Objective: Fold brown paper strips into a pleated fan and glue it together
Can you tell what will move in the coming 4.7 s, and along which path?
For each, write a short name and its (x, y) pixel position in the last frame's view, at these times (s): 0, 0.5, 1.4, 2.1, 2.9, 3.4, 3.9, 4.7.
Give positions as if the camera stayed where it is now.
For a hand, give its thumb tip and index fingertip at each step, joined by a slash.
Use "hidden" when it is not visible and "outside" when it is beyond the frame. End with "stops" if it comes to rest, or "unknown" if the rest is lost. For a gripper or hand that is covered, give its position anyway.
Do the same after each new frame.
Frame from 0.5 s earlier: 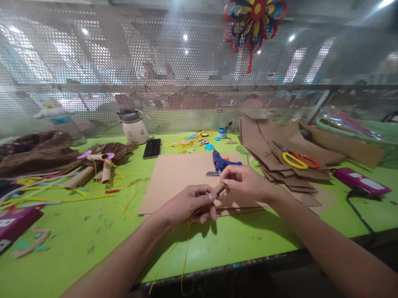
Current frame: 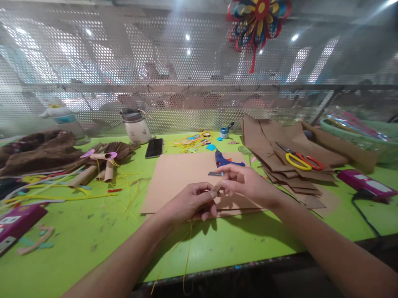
pleated brown paper fan with yellow string: (211, 198) (212, 199) (207, 201) (210, 198) (198, 186) (197, 182) (193, 177) (193, 177)
left hand: (219, 192)/(219, 200) (220, 194)/(220, 200) (220, 190)/(219, 198) (220, 191)/(220, 200) (199, 176)/(201, 174) (197, 171)/(200, 167) (191, 167)/(194, 164) (188, 167)/(191, 168)
right hand: (222, 185)/(217, 174) (220, 186)/(216, 175) (217, 188)/(213, 176) (218, 183)/(212, 178) (214, 193)/(210, 193) (208, 204)/(209, 208) (206, 224)/(206, 232) (206, 214)/(207, 218)

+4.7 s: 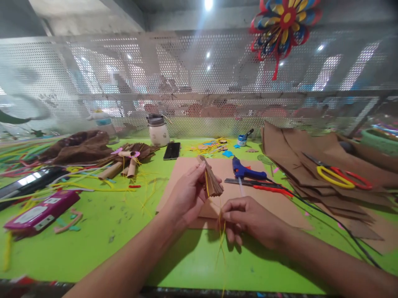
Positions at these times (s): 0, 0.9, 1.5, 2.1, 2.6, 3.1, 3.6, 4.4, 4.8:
pleated brown paper fan with yellow string: (211, 178) (226, 193) (219, 190) (212, 187) (209, 185) (209, 188) (211, 192) stops
blue hot glue gun: (241, 171) (241, 171) (241, 171) (251, 160) (261, 148) (252, 184) (255, 185) (255, 187) (257, 188)
left hand: (206, 167)/(210, 168) (225, 178)/(228, 186) (218, 175)/(220, 184) (210, 175)/(212, 184) (208, 175)/(211, 182) (209, 175)/(211, 183) (214, 177)/(212, 184) (217, 180)/(213, 187) (217, 181)/(214, 188)
right hand: (222, 219)/(223, 224) (233, 193)/(237, 207) (249, 179)/(243, 178) unknown

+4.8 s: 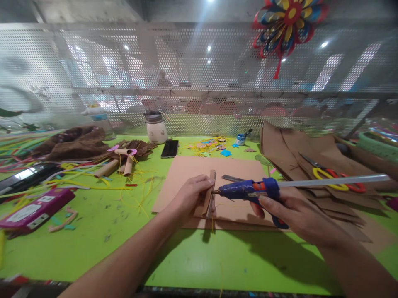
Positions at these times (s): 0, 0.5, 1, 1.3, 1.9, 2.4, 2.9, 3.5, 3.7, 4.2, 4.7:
blue hot glue gun: (254, 191) (254, 193) (253, 197) (254, 199) (253, 191) (254, 202) (256, 203) (254, 195) (254, 197) (254, 205) (255, 204)
left hand: (214, 183)/(211, 189) (214, 183)/(211, 189) (215, 183)/(212, 187) (215, 182)/(211, 188) (217, 184)/(213, 189) (218, 185)/(214, 188) (218, 186)/(214, 189) (219, 187)/(217, 191) (220, 188)/(217, 192) stops
right hand: (257, 200)/(262, 219) (258, 204)/(263, 222) (259, 209)/(267, 227) (261, 212)/(267, 229) (258, 200)/(264, 220) (259, 212)/(263, 231) (263, 214)/(271, 233) (258, 202)/(262, 222) (258, 206)/(264, 229) (261, 216)/(265, 238) (259, 213)/(267, 234)

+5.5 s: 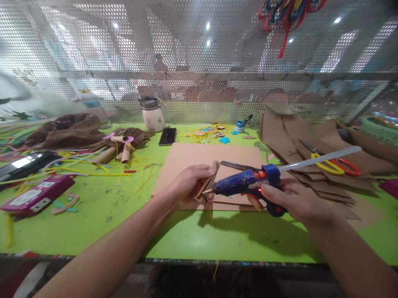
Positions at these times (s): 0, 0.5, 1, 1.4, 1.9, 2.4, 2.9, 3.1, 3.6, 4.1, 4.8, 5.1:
pleated brown paper fan with yellow string: (208, 182) (204, 178) (204, 171) (199, 167) (201, 167) (202, 170) stops
blue hot glue gun: (252, 181) (263, 161) (238, 150) stops
left hand: (217, 173)/(212, 178) (210, 167)/(208, 174) (206, 159)/(203, 166) (204, 158)/(198, 167) (204, 158)/(202, 165) (204, 161)/(202, 168) (202, 158)/(200, 166) (200, 158)/(200, 166) (200, 158)/(200, 165) (201, 158)/(201, 166) (199, 157)/(199, 165) (200, 156)/(199, 163)
right hand: (259, 190)/(259, 211) (273, 164)/(260, 179) (242, 156)/(240, 152) (202, 180)/(206, 162) (207, 182)/(204, 165) (209, 185)/(205, 166) (208, 184)/(206, 167) (207, 185)/(204, 169) (208, 187)/(204, 168) stops

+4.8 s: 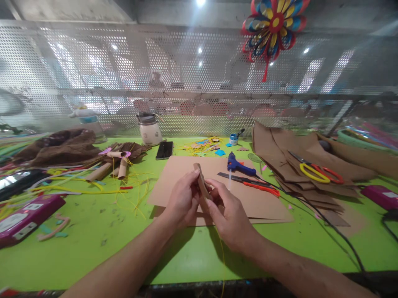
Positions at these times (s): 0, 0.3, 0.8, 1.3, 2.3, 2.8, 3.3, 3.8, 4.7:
pleated brown paper fan with yellow string: (203, 185) (202, 185) (203, 185) (197, 185) (202, 198) (201, 200) (200, 198) (201, 197) (201, 203)
left hand: (199, 172)/(200, 179) (201, 171)/(199, 177) (200, 170)/(200, 179) (195, 169)/(197, 176) (211, 180)/(214, 188) (211, 184)/(214, 194) (210, 182)/(212, 189) (209, 179)/(214, 187) (214, 184)/(214, 193)
right hand: (209, 202)/(204, 182) (210, 203)/(203, 183) (210, 205)/(203, 183) (205, 213)/(204, 184) (220, 203)/(205, 193) (216, 201)/(206, 201) (221, 197)/(210, 184) (221, 191)/(216, 194) (218, 208)/(199, 196)

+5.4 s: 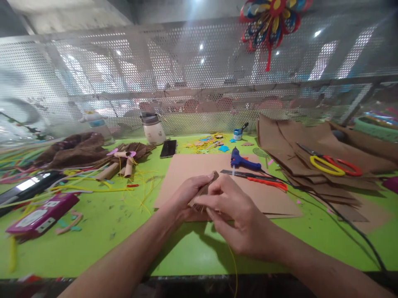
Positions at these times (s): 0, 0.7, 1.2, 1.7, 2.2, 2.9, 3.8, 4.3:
pleated brown paper fan with yellow string: (203, 192) (211, 184) (212, 170) (222, 157) (210, 168) (186, 150) (212, 186) (209, 183)
left hand: (214, 178)/(216, 186) (212, 177)/(215, 188) (203, 172)/(210, 167) (228, 186)/(230, 184) (208, 166)/(212, 163) (186, 147)/(191, 144) (214, 181)/(221, 180) (211, 178)/(217, 178)
right hand: (215, 212)/(195, 203) (230, 186)/(216, 183) (233, 174)/(222, 166) (240, 168)/(230, 157) (225, 182)/(215, 174) (221, 185)/(213, 178) (223, 177)/(217, 173) (226, 177)/(218, 172)

